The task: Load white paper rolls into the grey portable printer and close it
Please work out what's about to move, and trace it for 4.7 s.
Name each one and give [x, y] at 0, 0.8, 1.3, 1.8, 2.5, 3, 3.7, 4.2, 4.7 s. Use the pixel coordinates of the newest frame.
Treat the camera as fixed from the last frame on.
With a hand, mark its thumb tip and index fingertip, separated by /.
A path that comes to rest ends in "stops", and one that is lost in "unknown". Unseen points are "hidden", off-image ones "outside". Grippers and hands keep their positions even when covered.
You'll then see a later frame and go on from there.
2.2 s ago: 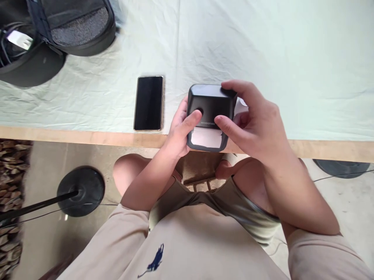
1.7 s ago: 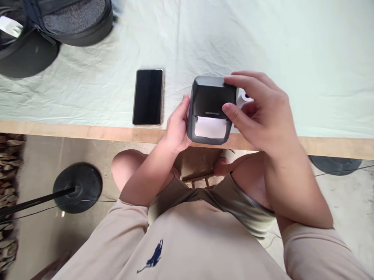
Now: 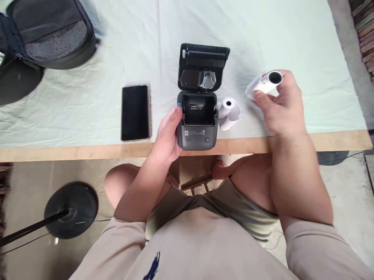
white paper roll with wide black core: [265, 85] [250, 95] stops
white paper roll with narrow core: [227, 108] [227, 108] [203, 111] [191, 115] [198, 137] [200, 135] [199, 119] [203, 120] [229, 105]
left hand: [179, 100]/[192, 105] [180, 102]/[192, 107] [185, 104]/[193, 108] [189, 112]/[187, 104] [197, 127]/[187, 100] [178, 109]/[184, 106] [181, 106]/[187, 111] [191, 111]/[194, 108] [186, 107]/[190, 110]
right hand: [250, 93]/[261, 82] [224, 111]/[221, 96] [212, 116]/[198, 102] [194, 136]/[194, 129] [203, 122]/[207, 94] [211, 118]/[211, 93] [226, 82]/[241, 96] [210, 123]/[204, 104] [217, 116]/[222, 102]

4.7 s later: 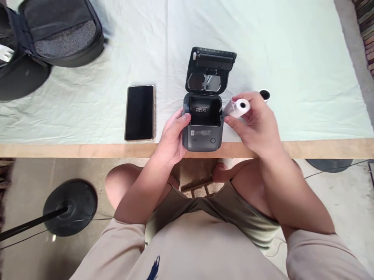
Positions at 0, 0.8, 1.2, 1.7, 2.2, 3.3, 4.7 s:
white paper roll with wide black core: [264, 96] [276, 86] [248, 94] [202, 118] [204, 125] [206, 147] [302, 87]
left hand: [193, 109]/[197, 112] [192, 110]/[194, 112] [196, 110]/[198, 109] [194, 110]/[197, 110] [207, 132]/[199, 114] [186, 107]/[199, 114] [197, 110]/[203, 112]
right hand: [223, 119]/[228, 105] [267, 92]/[283, 70] [233, 112]/[249, 66] [213, 121]/[205, 122] [225, 107]/[235, 60] [215, 127]/[216, 100] [288, 97]/[288, 73]

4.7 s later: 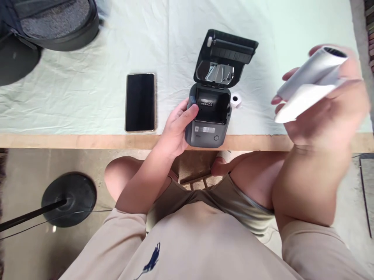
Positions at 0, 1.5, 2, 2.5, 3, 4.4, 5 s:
white paper roll with wide black core: [311, 76] hidden [268, 93] stops
white paper roll with narrow core: [235, 100] [258, 91] [215, 103] [208, 113] [213, 117] [212, 116] [216, 116]
left hand: [202, 99]/[207, 102] [191, 96]/[200, 98] [202, 102]/[204, 99] [212, 108]/[202, 100] [213, 119]/[198, 92] [188, 100]/[197, 93] [205, 106]/[203, 93]
right hand: [296, 87]/[298, 61] [241, 104]/[267, 62] [221, 108]/[214, 108] [215, 126]/[206, 129] [232, 130]/[227, 138] [233, 97]/[242, 84] [221, 118]/[214, 101]

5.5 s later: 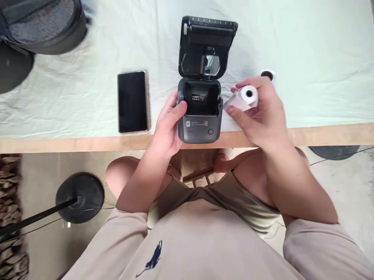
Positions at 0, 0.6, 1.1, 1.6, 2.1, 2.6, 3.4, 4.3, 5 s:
white paper roll with wide black core: [266, 77] [261, 84] [240, 83] [209, 108] [249, 72] [207, 92] [200, 115] [200, 133] [199, 112]
white paper roll with narrow core: [243, 99] [229, 99] stops
left hand: [185, 94]/[192, 93] [188, 94]/[192, 91] [192, 99]/[191, 86] [196, 102]/[193, 85] [192, 98]/[192, 87] [193, 99]/[190, 86] [203, 122]/[190, 90] [175, 95]/[190, 99] [186, 95]/[195, 94]
right hand: [225, 108]/[229, 94] [244, 85]/[257, 65] [236, 100]/[238, 64] [213, 109]/[202, 106] [242, 96]/[237, 66] [216, 101]/[201, 92] [230, 86]/[233, 45] [216, 115]/[204, 98] [220, 90]/[226, 95]

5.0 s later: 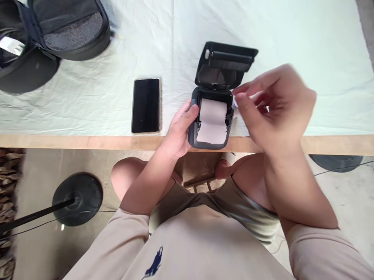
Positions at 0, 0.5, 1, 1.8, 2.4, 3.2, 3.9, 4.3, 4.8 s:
grey portable printer: [212, 115] [211, 116] [212, 113] [206, 111] [212, 114] [213, 111] [213, 116] stops
white paper roll with wide black core: [213, 114] [239, 101] [268, 91] [267, 87] stops
white paper roll with narrow core: [236, 102] [236, 102] [236, 102] [247, 97] [221, 102] [212, 117] [214, 133] [211, 133] [216, 113]
left hand: [201, 99]/[208, 100] [203, 100]/[208, 100] [198, 97]/[209, 100] [187, 96]/[200, 97] [203, 102]/[208, 96] [215, 124]/[204, 101] [193, 97]/[202, 100] [190, 99]/[199, 96] [201, 102]/[208, 99]
right hand: [233, 96]/[238, 101] [248, 110]/[250, 81] [258, 100]/[268, 81] [237, 105]/[242, 91] [225, 108]/[225, 108] [244, 91]/[259, 40] [225, 111]/[222, 87] [220, 125]/[225, 85] [236, 94]/[249, 96]

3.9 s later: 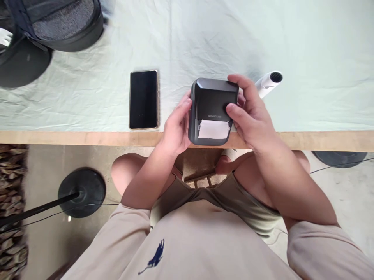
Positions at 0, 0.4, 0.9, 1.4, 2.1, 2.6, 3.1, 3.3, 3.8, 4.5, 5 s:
white paper roll with wide black core: [268, 84] [268, 84] [268, 84] [268, 84] [268, 84] [258, 86] [240, 89] [229, 91] [208, 103] [213, 129] [206, 136]
white paper roll with narrow core: [213, 130] [210, 129] [216, 108] [264, 75] [241, 97] stops
left hand: [192, 91]/[202, 94] [189, 93]/[198, 90] [200, 96]/[208, 93] [198, 94]/[205, 94] [191, 94]/[200, 92] [191, 94]/[200, 92] [199, 95]/[205, 91] [203, 97]/[206, 88] [203, 96]/[204, 93] [217, 122]/[205, 92] [204, 103]/[205, 95]
right hand: [225, 106]/[223, 80] [220, 122]/[226, 78] [237, 87]/[251, 90] [254, 94]/[266, 59] [260, 94]/[276, 68] unknown

